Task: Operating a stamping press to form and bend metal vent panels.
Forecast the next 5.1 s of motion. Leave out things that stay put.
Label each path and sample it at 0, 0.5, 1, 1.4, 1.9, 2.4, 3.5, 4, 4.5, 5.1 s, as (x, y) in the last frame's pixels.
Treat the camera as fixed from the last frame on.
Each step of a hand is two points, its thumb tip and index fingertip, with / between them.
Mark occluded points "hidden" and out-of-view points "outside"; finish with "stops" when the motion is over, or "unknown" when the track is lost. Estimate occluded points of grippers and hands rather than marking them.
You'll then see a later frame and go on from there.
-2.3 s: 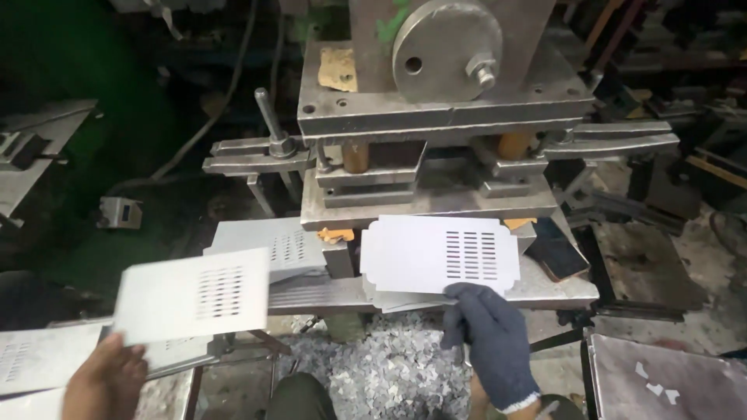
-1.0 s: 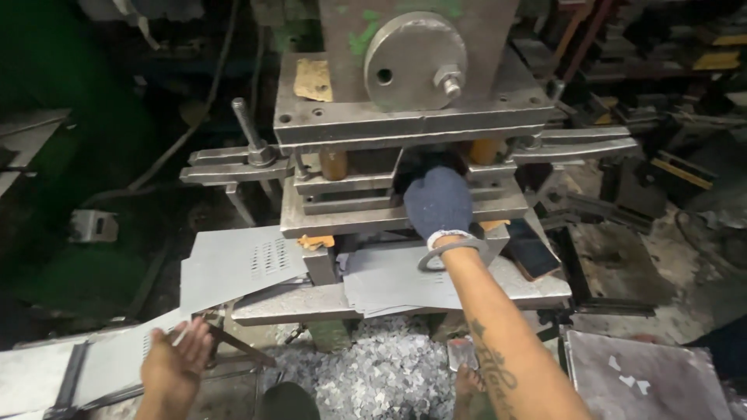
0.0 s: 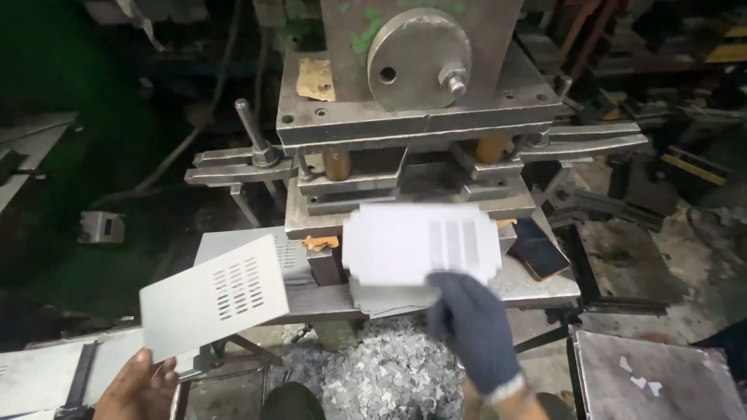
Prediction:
grey slotted metal vent panel: (420, 245) (410, 282) (410, 282) (410, 282) (410, 282) hidden hidden hidden hidden hidden
grey slotted metal vent panel: (215, 297) (423, 210) hidden hidden hidden (416, 272) (417, 281) (417, 281) (417, 281) hidden
grey slotted metal vent panel: (251, 243) (251, 243) (251, 243) (255, 262) (212, 288) (204, 297) hidden hidden (412, 199) (413, 281)
grey slotted metal vent panel: hidden hidden hidden hidden (255, 246) (255, 246) (259, 256) (230, 267) (212, 301) (407, 222)
left hand: (146, 349)/(160, 345) (339, 232)/(354, 233) (225, 273)/(232, 270) (196, 275)/(190, 281) (141, 334)/(150, 334) (132, 344)/(145, 350) (206, 268)/(201, 266) (179, 290)/(179, 293) (142, 349)/(148, 354) (324, 246)/(336, 244)
right hand: (441, 281)/(424, 280) (427, 254)/(418, 256) (429, 183)/(435, 192) (420, 187)/(429, 199) (426, 185)/(425, 192) (440, 304)/(430, 301) (428, 180)/(434, 191) (426, 183)/(432, 195) (432, 213)/(426, 218) (428, 275)/(420, 280)

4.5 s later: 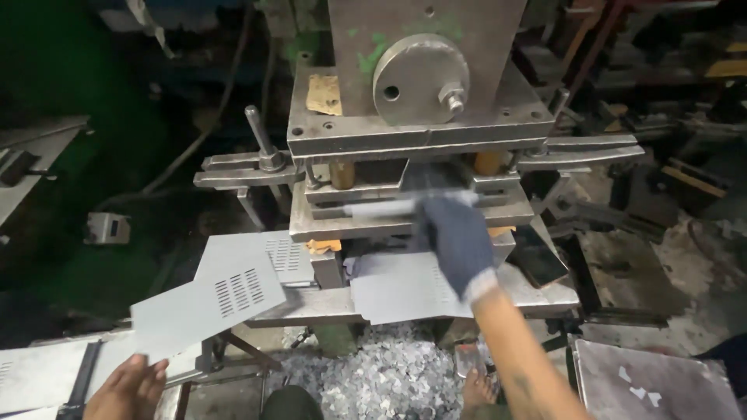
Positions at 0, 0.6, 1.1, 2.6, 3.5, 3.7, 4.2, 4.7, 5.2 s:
grey slotted metal vent panel: (409, 207) (409, 288) (409, 288) hidden hidden hidden hidden hidden hidden
grey slotted metal vent panel: (208, 307) (404, 229) hidden (419, 243) (413, 283) stops
grey slotted metal vent panel: (257, 250) (257, 250) (257, 250) (257, 250) (419, 229) (427, 204) hidden hidden hidden
grey slotted metal vent panel: hidden hidden hidden hidden (258, 256) (258, 256) (258, 256) (247, 264) (214, 292)
left hand: (136, 354)/(143, 359) (322, 252)/(333, 250) (474, 360)/(486, 367) (237, 317)/(217, 312) (339, 246)/(351, 246) (357, 222)/(371, 224) (234, 260)/(241, 256) (185, 280)/(193, 290) (141, 333)/(149, 340)
right hand: (428, 221)/(422, 226) (424, 282)/(416, 287) (427, 187)/(432, 197) (444, 275)/(429, 285) (411, 282)/(403, 278) (418, 226)/(415, 231) (430, 186)/(437, 197) (419, 191)/(427, 202) (426, 208)/(426, 212)

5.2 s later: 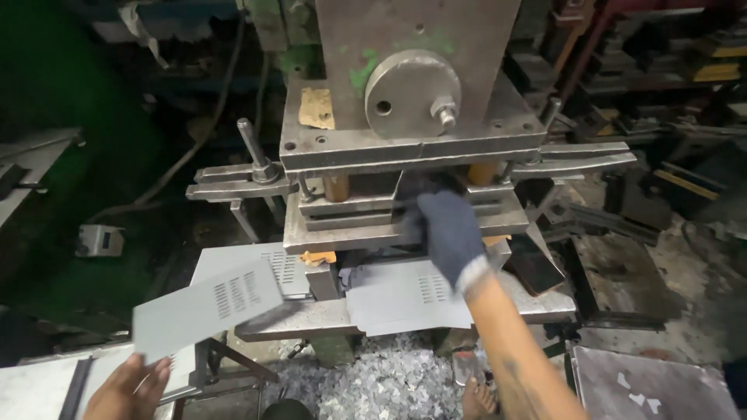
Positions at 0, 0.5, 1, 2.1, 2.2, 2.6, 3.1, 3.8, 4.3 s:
grey slotted metal vent panel: (208, 309) (379, 261) hidden hidden hidden (416, 274) (418, 300) stops
grey slotted metal vent panel: (251, 258) (251, 258) (251, 258) (251, 258) (254, 276) (246, 294) (255, 304) (320, 292) hidden
left hand: (134, 352)/(142, 359) (284, 292)/(300, 291) (304, 261)/(327, 261) (172, 298)/(176, 307) (183, 297)/(184, 305) (172, 333)/(184, 346) (181, 331)/(190, 336) (216, 317)/(234, 315) (309, 280)/(331, 279)
right hand: (420, 222)/(420, 226) (434, 315)/(421, 319) (416, 202)/(424, 213) (431, 210)/(433, 213) (431, 213)/(434, 214) (447, 303)/(428, 308) (451, 331)/(438, 338) (427, 358)/(417, 353) (414, 203)/(423, 212)

